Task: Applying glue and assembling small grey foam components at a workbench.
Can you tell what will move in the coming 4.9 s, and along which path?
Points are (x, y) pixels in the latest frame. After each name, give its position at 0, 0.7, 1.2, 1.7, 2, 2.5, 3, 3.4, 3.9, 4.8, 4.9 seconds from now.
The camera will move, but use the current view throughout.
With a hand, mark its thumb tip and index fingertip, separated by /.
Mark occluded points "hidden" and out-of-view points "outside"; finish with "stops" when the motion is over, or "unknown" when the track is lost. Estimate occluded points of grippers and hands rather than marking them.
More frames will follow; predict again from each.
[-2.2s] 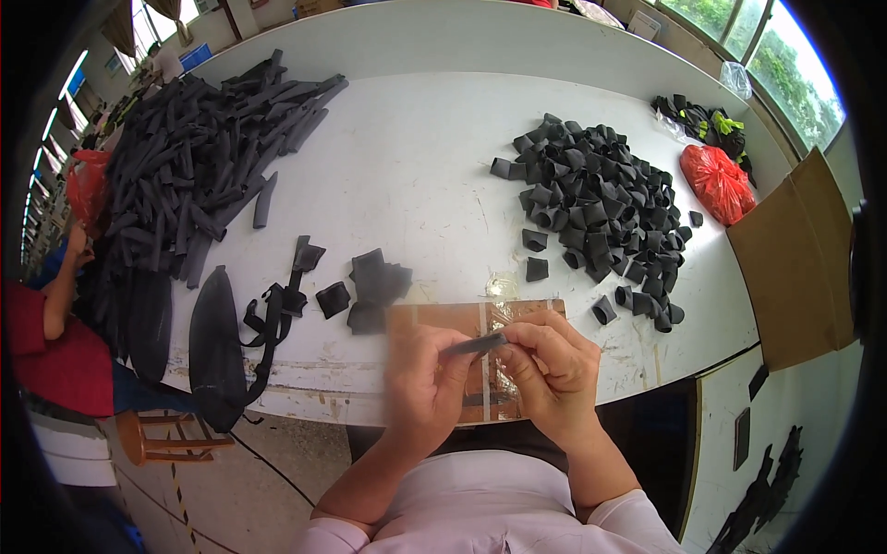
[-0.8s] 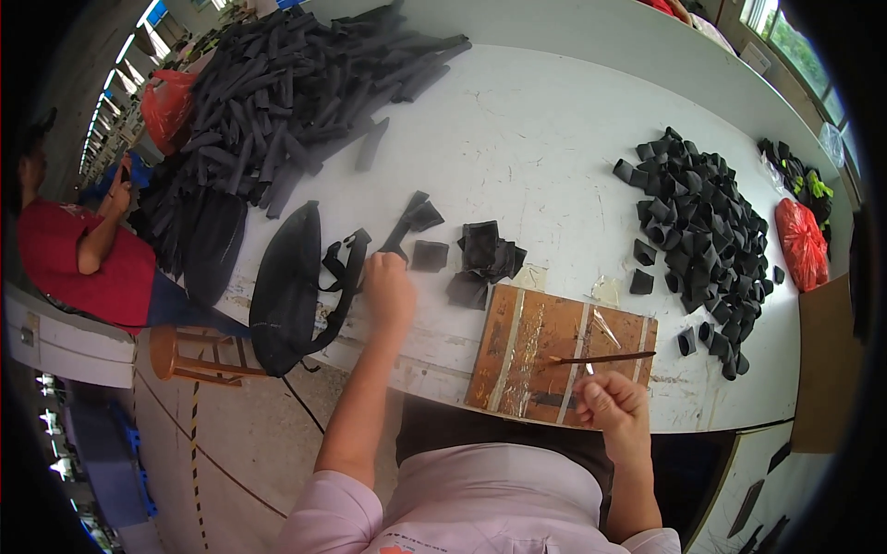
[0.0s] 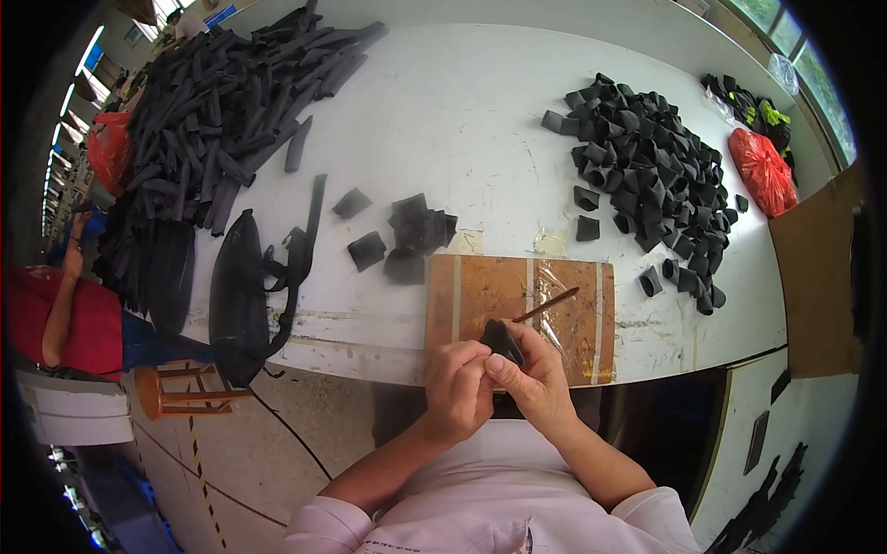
small dark grey foam sleeve: (500, 343) (546, 348) (533, 356) (522, 355) (524, 347) (540, 359) (583, 297) (622, 299) (583, 284) (552, 296) (549, 295)
left hand: (490, 361)/(485, 355) (497, 363)/(503, 348) (497, 359)/(505, 352) (500, 367)/(495, 367) (488, 358)/(483, 351) (498, 355)/(500, 349) (507, 286)/(520, 279) (550, 293)/(547, 250) (488, 276)/(495, 280) (550, 337)/(551, 267) (570, 369)/(539, 261)
right hand: (488, 363)/(489, 339) (539, 359)/(526, 350) (538, 361)/(518, 355) (514, 381)/(523, 365) (510, 367)/(510, 353) (541, 355)/(534, 362) (570, 267)/(552, 307) (567, 318)/(579, 285) (559, 305)/(568, 291) (574, 316)/(573, 292) (574, 321)/(573, 288)

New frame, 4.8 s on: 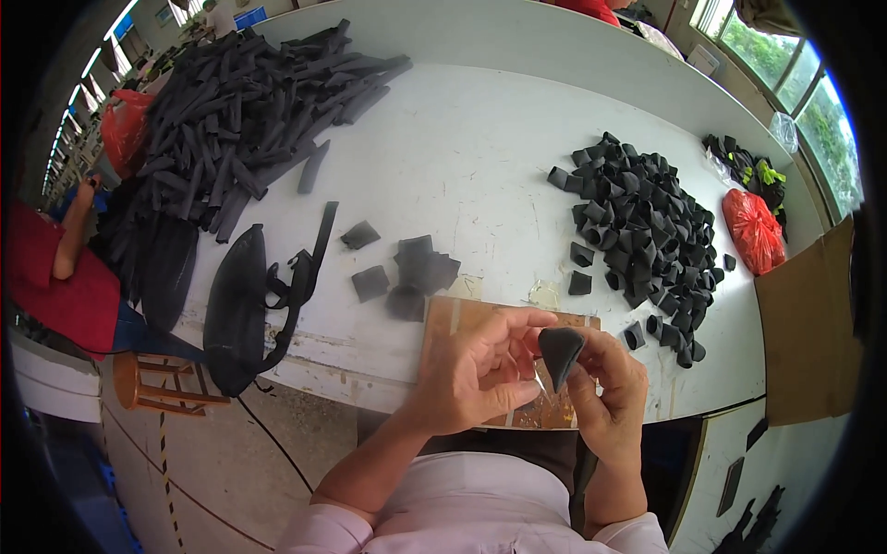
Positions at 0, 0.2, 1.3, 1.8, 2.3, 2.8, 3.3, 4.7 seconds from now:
small dark grey foam sleeve: (559, 352) (556, 350) (545, 408) (547, 414) hidden hidden hidden hidden
small dark grey foam sleeve: (359, 235) (359, 235) (359, 235) (359, 235) (360, 236) (476, 389) (523, 428) (528, 423)
left hand: (543, 382)/(549, 320) (560, 411)/(539, 314) (525, 439)/(524, 415) (533, 427)/(527, 423) (360, 249)/(348, 232) (477, 398)/(470, 382) (500, 420)/(508, 412) (507, 407)/(523, 375)
right hand: (565, 364)/(566, 343) (565, 369)/(567, 340) (566, 421)/(556, 417) (549, 432)/(540, 428) (657, 296)/(644, 296) (494, 395)/(488, 384) (540, 409)/(524, 412) (557, 392)/(544, 405)

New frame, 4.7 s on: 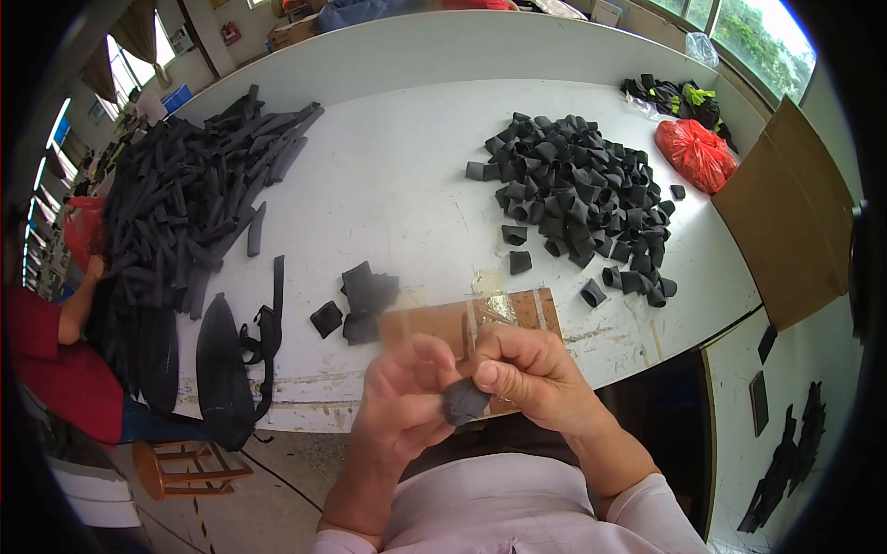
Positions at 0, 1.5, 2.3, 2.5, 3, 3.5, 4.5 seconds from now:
small dark grey foam sleeve: (464, 400) (445, 324) hidden hidden hidden hidden hidden
small dark grey foam sleeve: (358, 277) (358, 277) (358, 276) (345, 259) (478, 393) (485, 404) (460, 389)
left hand: (440, 390)/(443, 357) (410, 333)/(417, 329) (351, 277)/(341, 277) (338, 272)/(332, 273) (441, 399)/(446, 387) (464, 401)/(465, 395) (456, 395)/(453, 380)
right hand: (477, 364)/(479, 380) (478, 333)/(473, 320) (498, 362)/(491, 374) (479, 392)/(478, 398) (478, 380)/(466, 383) (479, 399)/(474, 390) (478, 384)/(478, 385)

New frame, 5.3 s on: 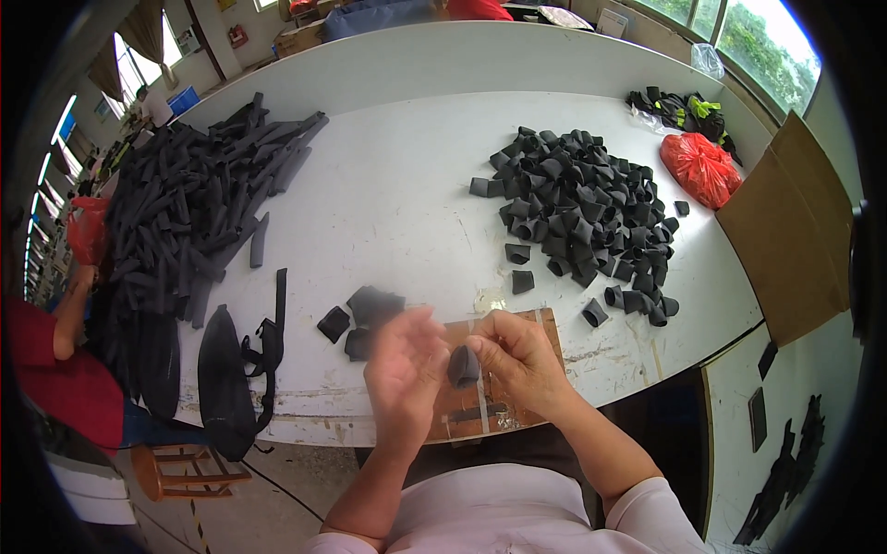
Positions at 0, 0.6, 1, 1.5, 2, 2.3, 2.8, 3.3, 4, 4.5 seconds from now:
small dark grey foam sleeve: (463, 366) (446, 353) (444, 357) hidden hidden hidden hidden hidden hidden hidden
small dark grey foam sleeve: (333, 324) (333, 324) (333, 324) (331, 322) (461, 419) (474, 418) (460, 394) (461, 406) (464, 359) (449, 353)
left hand: (443, 349)/(434, 315) (407, 348)/(415, 345) (412, 356)/(412, 346) (324, 325)/(313, 321) (448, 421)/(439, 410) (451, 412)/(454, 404) (445, 404)/(446, 400) (448, 403)/(446, 395) (452, 351)/(443, 318) (419, 355)/(426, 348)
right hand: (474, 339)/(478, 353) (468, 369)/(476, 350) (476, 357)/(479, 356) (476, 395)/(472, 406) (464, 394)/(453, 409) (474, 395)/(468, 405) (464, 407)/(466, 394) (478, 398)/(472, 402) (476, 332)/(474, 346) (465, 374)/(473, 351)

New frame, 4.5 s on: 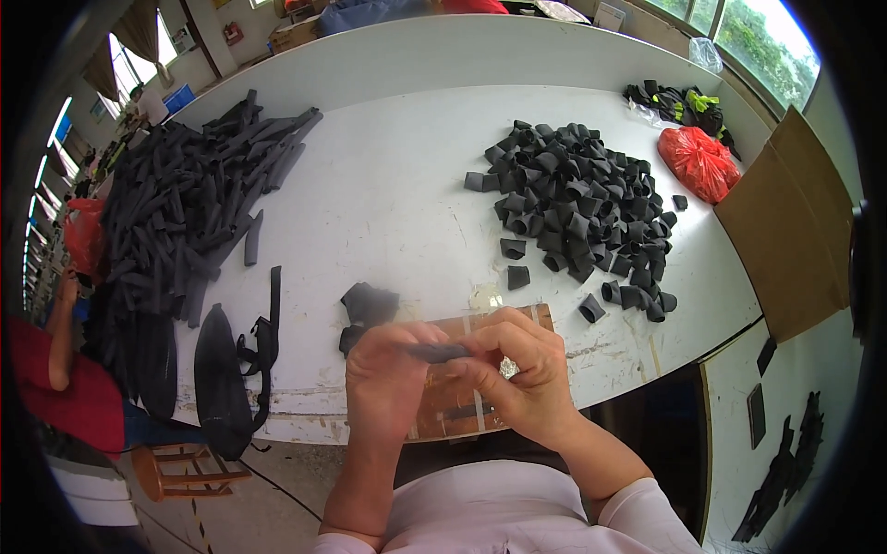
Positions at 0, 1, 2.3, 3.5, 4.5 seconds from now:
small dark grey foam sleeve: (438, 352) (449, 349) (452, 338) hidden hidden
left hand: (408, 354)/(415, 347) (444, 351)/(446, 340) (359, 309)/(353, 301) (358, 369)/(361, 365) (379, 388)/(381, 385)
right hand: (456, 373)/(464, 350) (463, 357)/(467, 351) (479, 353)/(509, 355) (395, 356)/(389, 364) (391, 373)/(392, 387)

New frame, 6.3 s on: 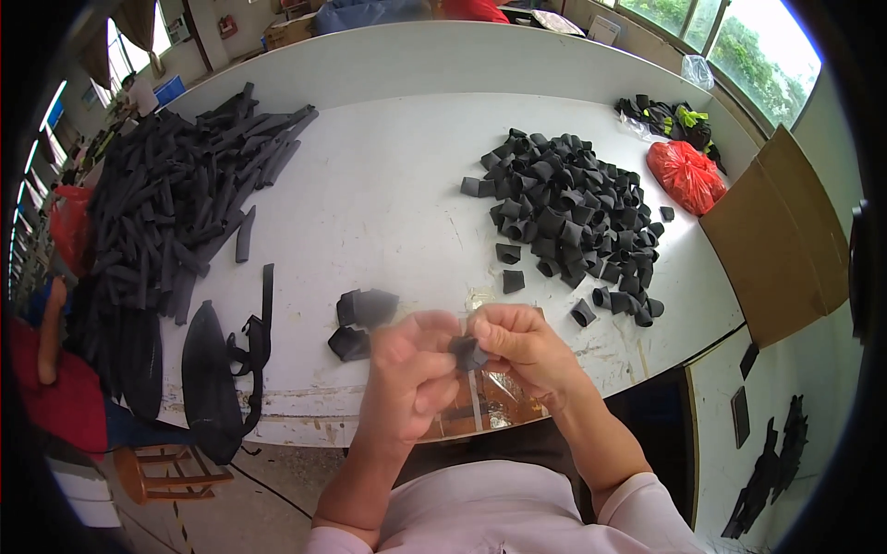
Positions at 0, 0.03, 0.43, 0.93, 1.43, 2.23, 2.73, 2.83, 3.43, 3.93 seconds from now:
small dark grey foam sleeve: (468, 353) (464, 358) (480, 354) (452, 358) (452, 356) (484, 378) (485, 393) (509, 372) hidden hidden
small dark grey foam sleeve: hidden hidden hidden hidden hidden hidden hidden hidden (352, 307) (469, 415)
left hand: (446, 376)/(451, 337) (447, 369)/(451, 332) (467, 359)/(458, 323) (422, 358)/(428, 352) (424, 350)/(428, 345) (467, 394)/(460, 389) (475, 409)/(472, 410) (444, 390)/(439, 391) (349, 311)/(345, 310) (435, 418)/(441, 403)
right hand: (483, 343)/(482, 363) (479, 342)/(478, 362) (475, 370)/(489, 335) (474, 361)/(476, 354) (476, 356)/(478, 353) (502, 395)/(500, 401) (513, 397)/(509, 394) (536, 365)/(538, 360) (473, 411)/(473, 405) (468, 391)/(461, 401)

